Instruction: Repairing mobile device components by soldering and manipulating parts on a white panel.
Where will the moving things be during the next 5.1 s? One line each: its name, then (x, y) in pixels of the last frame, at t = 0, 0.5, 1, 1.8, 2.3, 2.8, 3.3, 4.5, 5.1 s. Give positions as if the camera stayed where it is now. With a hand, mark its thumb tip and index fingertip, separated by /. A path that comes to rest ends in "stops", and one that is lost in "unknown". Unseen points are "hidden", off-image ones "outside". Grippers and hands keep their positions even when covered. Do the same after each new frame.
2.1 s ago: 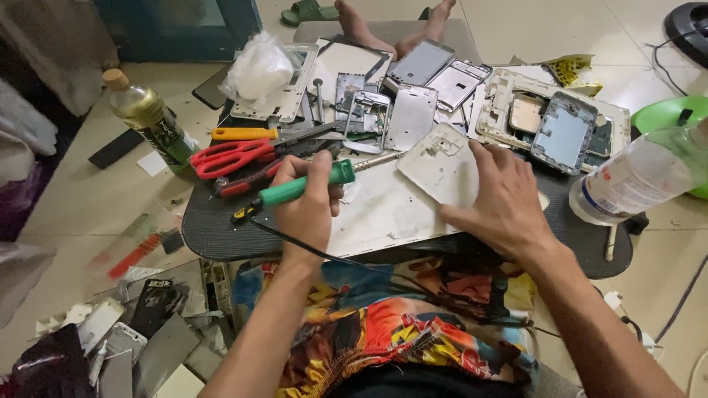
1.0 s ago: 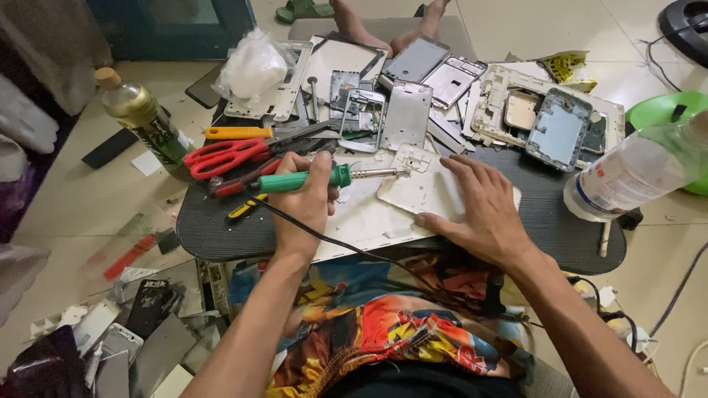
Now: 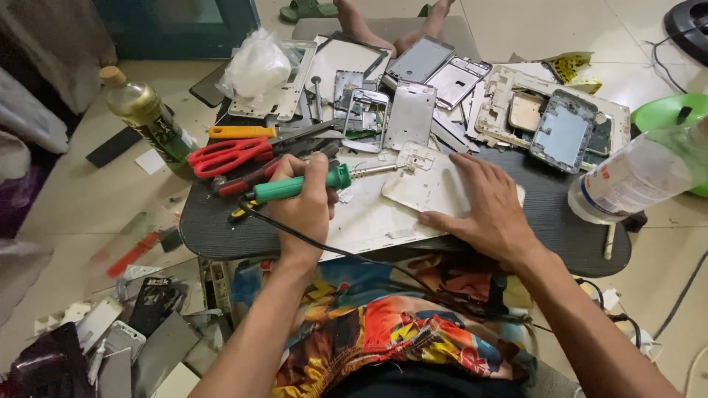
green soldering iron: (327, 179) (321, 179) (310, 172) (362, 181) (366, 185) (355, 179) (357, 181) (357, 184) (376, 197)
white tablet back cover: (451, 189) (456, 192) (464, 205) (470, 150) stops
left hand: (319, 156)/(322, 180) (311, 158)/(308, 181) (294, 154)/(294, 175) (376, 177)/(360, 180) (375, 176)/(370, 186) (355, 164)/(352, 182) (356, 165)/(356, 184) (358, 169)/(355, 191) (381, 191)/(374, 206)
right hand: (418, 219)/(451, 152) (450, 226)/(481, 157) (509, 227)/(504, 200) (502, 183)/(505, 175) (494, 178)/(505, 190) (494, 180)/(506, 194) stops

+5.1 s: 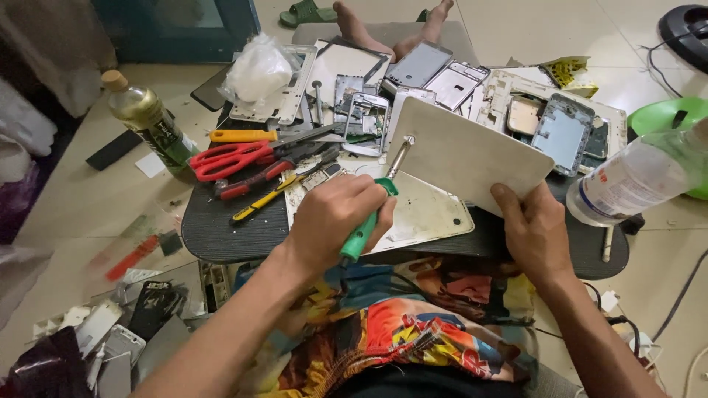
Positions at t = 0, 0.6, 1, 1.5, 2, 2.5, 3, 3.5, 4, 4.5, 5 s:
green soldering iron: (378, 199) (370, 191) (372, 197) (383, 184) (377, 197) (376, 199) (374, 200) (378, 209) (377, 208) (379, 210) (383, 214)
white tablet back cover: (468, 156) (470, 157) (470, 157) (469, 155) (467, 154) (468, 155) (484, 154) (468, 176) stops
left hand: (384, 194)/(377, 208) (390, 189)/(378, 176) (390, 192)/(380, 179) (402, 178)/(390, 181) (395, 192)/(383, 193) (394, 194)/(383, 195) (394, 195)/(382, 196) (400, 205)/(388, 205) (397, 202)/(384, 204) (395, 204)/(384, 205) (399, 210)/(388, 212)
right hand: (495, 187)/(507, 194) (493, 182)/(509, 196) (494, 182)/(507, 193) (496, 183)/(508, 196) (496, 184)/(507, 197) (498, 186)/(506, 196) (495, 183)/(530, 171) (501, 165)/(545, 140) (499, 164)/(540, 138) stops

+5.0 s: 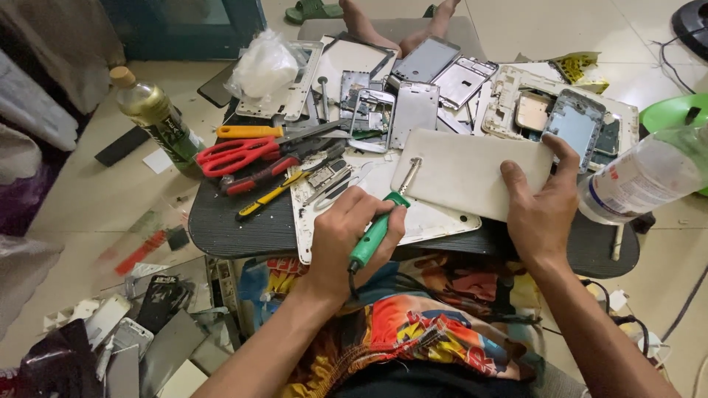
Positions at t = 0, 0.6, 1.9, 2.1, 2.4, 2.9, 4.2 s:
green soldering iron: (388, 211) (372, 195) (374, 195) (370, 193) (364, 188) (371, 196) (386, 220)
white tablet back cover: (473, 175) (480, 163) (471, 155) (470, 154) (470, 154) (468, 156) (472, 150)
left hand: (404, 206)/(393, 209) (380, 193)/(374, 191) (399, 192)/(376, 188) (398, 195)/(377, 183) (377, 188)/(366, 168) (385, 200)/(379, 192) (393, 221)/(394, 223)
right hand: (505, 158)/(549, 131) (510, 166)/(577, 131) (486, 165)/(523, 170) stops

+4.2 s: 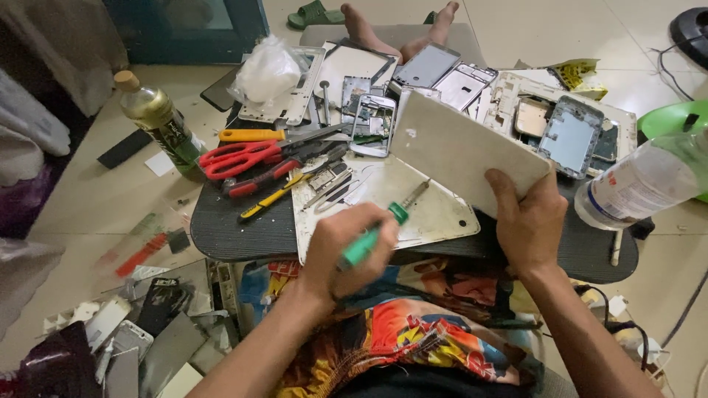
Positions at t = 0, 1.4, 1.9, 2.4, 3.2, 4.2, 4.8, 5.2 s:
green soldering iron: (386, 222) (370, 188) (360, 187) (362, 194) stops
left hand: (393, 223)/(394, 225) (386, 198)/(377, 179) (362, 186)/(366, 182) (364, 192)/(370, 191) stops

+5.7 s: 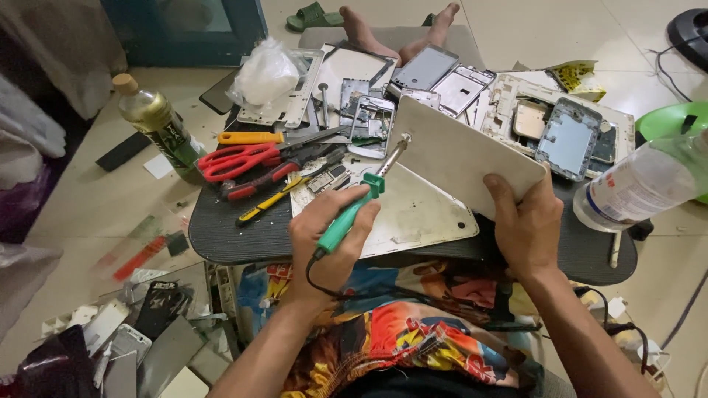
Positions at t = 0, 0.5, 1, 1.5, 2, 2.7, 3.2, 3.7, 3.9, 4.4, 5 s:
left hand: (378, 200)/(372, 184) (371, 195)/(375, 184) (370, 196)/(373, 183) (363, 194)/(370, 184) (370, 196)/(375, 188) (366, 194)/(371, 176) (365, 193)/(373, 173) (362, 187)/(372, 169) (361, 186)/(371, 169) (358, 186)/(367, 169) (357, 187)/(363, 168)
right hand: (483, 170)/(511, 186) (485, 170)/(512, 184) (486, 170)/(512, 181) (485, 171)/(509, 182) (485, 172)/(511, 181) (471, 196)/(480, 201) (464, 200)/(475, 203) (470, 196)/(473, 197) stops

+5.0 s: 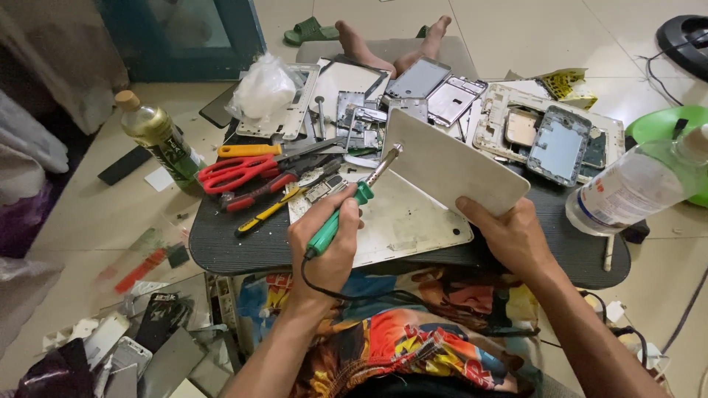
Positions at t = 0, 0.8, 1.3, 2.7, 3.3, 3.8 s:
green soldering iron: (354, 202) (361, 216) (359, 190) hidden (480, 162) (532, 169)
white tablet back cover: (452, 168) (455, 165) (501, 153) (412, 171) (349, 169) (357, 177)
left hand: (351, 199)/(357, 180) (357, 207)/(372, 214) (385, 205)/(377, 185) (352, 185)/(362, 196) (298, 188)/(307, 195) (307, 190)/(320, 197)
right hand: (461, 203)/(468, 210) (460, 199)/(472, 205) (518, 177)/(514, 180) (466, 186)/(467, 175) (480, 176)/(492, 180) (516, 183)/(550, 173)

